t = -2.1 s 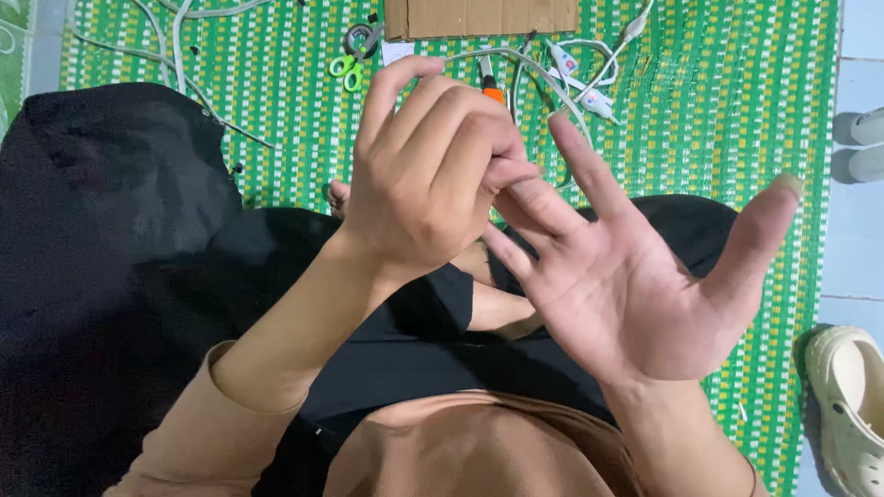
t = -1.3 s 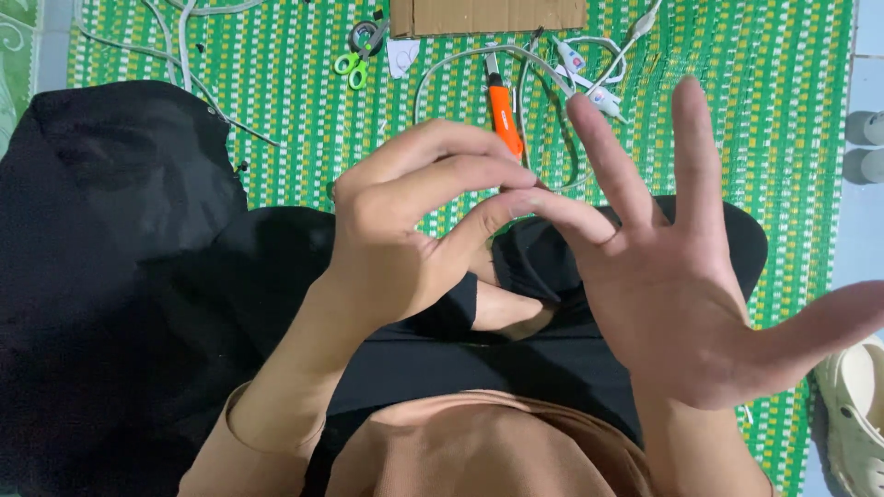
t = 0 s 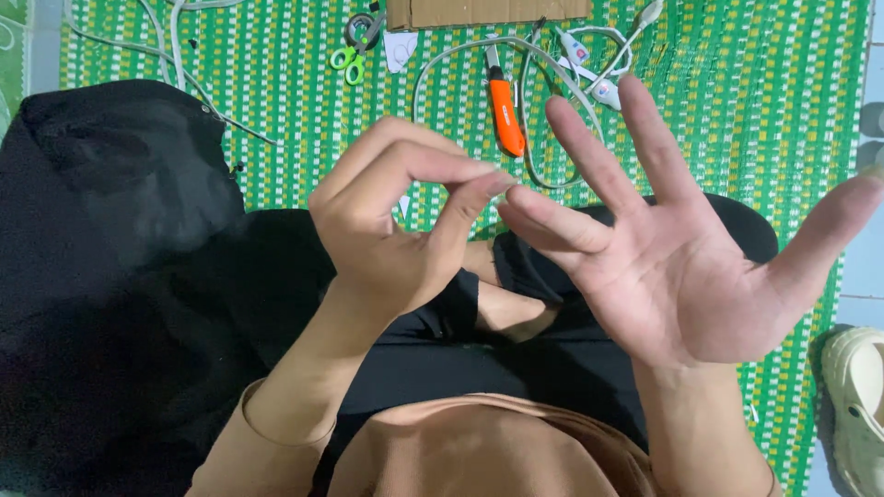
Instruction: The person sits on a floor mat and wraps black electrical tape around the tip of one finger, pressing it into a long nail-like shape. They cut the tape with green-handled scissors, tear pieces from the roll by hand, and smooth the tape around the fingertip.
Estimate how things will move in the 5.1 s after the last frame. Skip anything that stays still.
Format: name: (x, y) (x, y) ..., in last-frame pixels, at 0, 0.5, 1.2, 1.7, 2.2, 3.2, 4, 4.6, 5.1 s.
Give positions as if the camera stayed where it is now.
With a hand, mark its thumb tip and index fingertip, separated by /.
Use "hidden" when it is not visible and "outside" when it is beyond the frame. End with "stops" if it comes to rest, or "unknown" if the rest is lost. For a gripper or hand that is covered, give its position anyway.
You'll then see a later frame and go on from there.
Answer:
left hand: (503, 175)/(480, 178) (548, 94)/(550, 97) outside outside (513, 4)/outside (513, 12)/outside outside outside outside
right hand: (865, 196)/(627, 88) (656, 73)/(582, 92) (560, 16)/(556, 1) (554, 25)/(561, 27) (560, 34)/(549, 24) (563, 30)/(567, 23) (555, 25)/(558, 20) (555, 19)/(552, 21) (526, 34)/outside

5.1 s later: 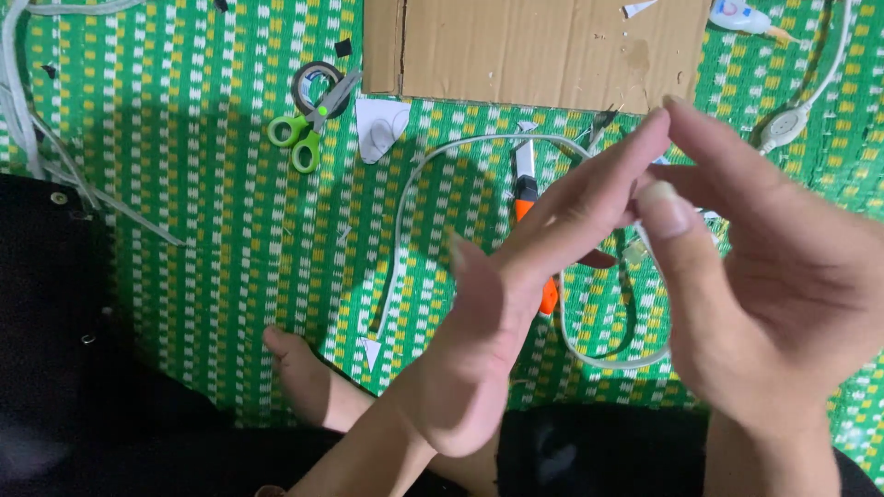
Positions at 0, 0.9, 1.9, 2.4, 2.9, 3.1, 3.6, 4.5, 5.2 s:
left hand: (452, 245)/(661, 131) (664, 354)/(651, 161) (622, 356)/(707, 186) (637, 340)/(664, 166) (646, 337)/(657, 154) (659, 329)/(632, 147) (660, 305)/(634, 152) (654, 314)/(635, 162) (597, 226)/(585, 158)
right hand: (647, 205)/(689, 117) (655, 182)/(680, 189) (724, 180)/(717, 167) (676, 154)/(684, 162) (686, 169)/(683, 120) (640, 162)/(654, 166) (650, 161)/(654, 160) (649, 162)/(635, 163) (667, 134)/(658, 131)

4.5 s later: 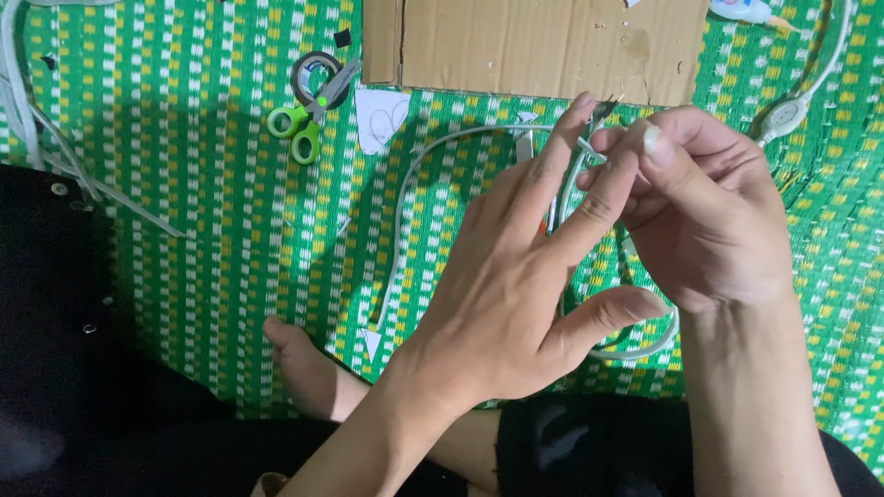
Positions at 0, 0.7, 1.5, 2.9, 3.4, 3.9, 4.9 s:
left hand: (661, 304)/(643, 146) (603, 213)/(590, 142) (538, 180)/(579, 173) (570, 193)/(577, 153) (572, 196)/(557, 190) (578, 202)/(546, 222) (587, 218)/(604, 147)
right hand: (657, 146)/(643, 147) (677, 116)/(667, 112) (605, 207)/(617, 152) (593, 167)/(596, 148) (610, 176)/(606, 171) (584, 228)/(583, 198) (621, 161)/(617, 143)

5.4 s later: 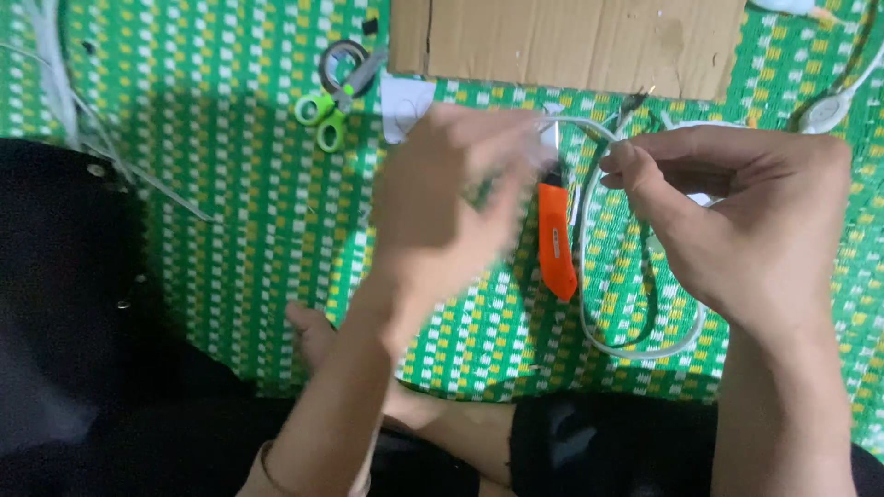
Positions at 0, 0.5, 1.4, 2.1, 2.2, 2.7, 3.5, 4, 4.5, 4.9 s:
black electrical tape roll: (345, 68) (337, 81) (517, 176) (555, 189) (553, 191) (562, 183) (569, 160) (561, 160) (558, 166) (556, 167)
green-handled scissors: (340, 99) (341, 97) (523, 305) stops
left hand: (535, 155)/(538, 133) (362, 90)/(326, 60) (482, 142)/(494, 130) (564, 228)/(554, 240) (553, 232)/(559, 215) (584, 243)/(574, 196) (562, 226)/(552, 184) (551, 190)/(539, 187) (529, 170)/(527, 152) (537, 182)/(524, 151)
right hand: (629, 155)/(626, 148) (619, 142)/(617, 143) (540, 224)/(528, 194) (585, 178)/(582, 151) (592, 186)/(585, 168) (557, 186)/(558, 109) (568, 189)/(569, 121) (524, 229)/(535, 115) (525, 221)/(540, 123) (525, 221)/(540, 123)

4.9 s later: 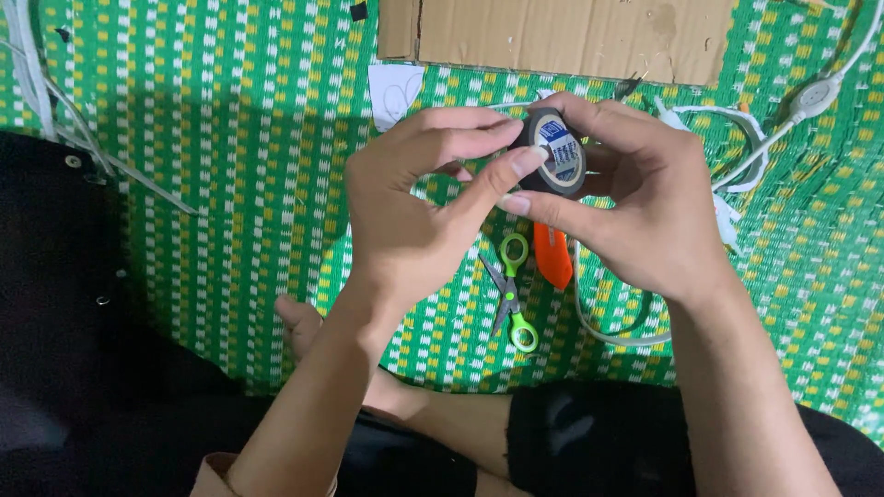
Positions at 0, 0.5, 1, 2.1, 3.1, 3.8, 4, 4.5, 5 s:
black electrical tape roll: (552, 150) (550, 156) (551, 165) (552, 165) (658, 233) (631, 222) (617, 227) (608, 210) (609, 211)
left hand: (530, 168)/(517, 136) (532, 162)/(522, 139) (519, 158)/(511, 161) (519, 158)/(509, 169) (632, 269)/(660, 220) (609, 228)/(617, 217) (590, 219)/(601, 213) (614, 182)/(592, 136) (574, 194)/(588, 173)
right hand: (518, 209)/(533, 105) (524, 216)/(533, 113) (532, 222)/(532, 130) (534, 228)/(532, 130) (762, 226)/(602, 244) (703, 191)/(605, 235) (694, 200)/(620, 243) (681, 175)/(592, 192) (685, 167)/(602, 188)

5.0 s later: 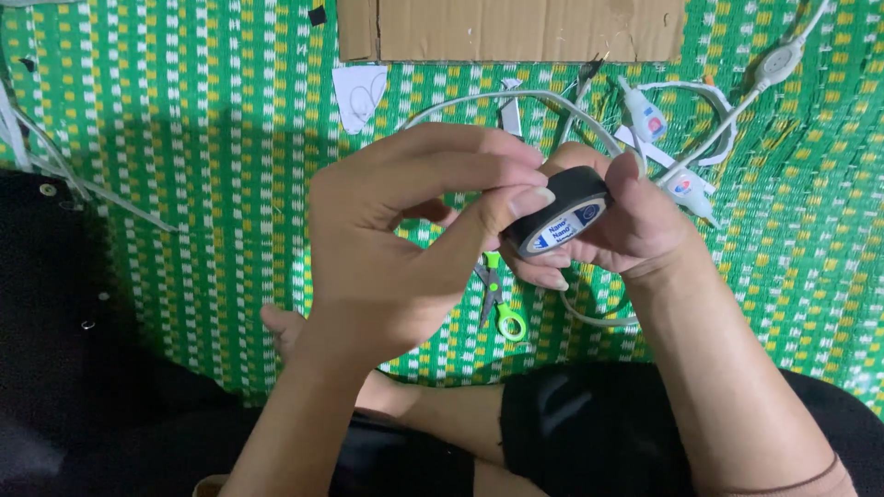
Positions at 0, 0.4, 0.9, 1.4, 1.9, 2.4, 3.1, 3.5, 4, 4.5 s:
black electrical tape roll: (559, 213) (526, 214) (524, 210) (492, 212) (514, 203) (479, 188) (469, 175) (472, 243) outside outside
green-handled scissors: (496, 291) (496, 291) (496, 291) (496, 291) (496, 291) (496, 291) (496, 291) (496, 291) (520, 280) (529, 235)
left hand: (518, 201)/(526, 180) (491, 181)/(492, 177) (508, 194)/(507, 160) (468, 174)/(474, 173) (490, 184)/(488, 149) (457, 156)/(455, 150) (499, 190)/(453, 123) (498, 207)/(470, 181) outside/(460, 488) outside
right hand: (635, 162)/(558, 188) (579, 159)/(518, 233) (568, 148)/(508, 221) (538, 156)/(479, 230) (542, 134)/(444, 162) (508, 128)/(447, 186) (528, 195)/(542, 199) (482, 322)/(539, 256) (549, 290)/(521, 211) (562, 257)/(527, 191)

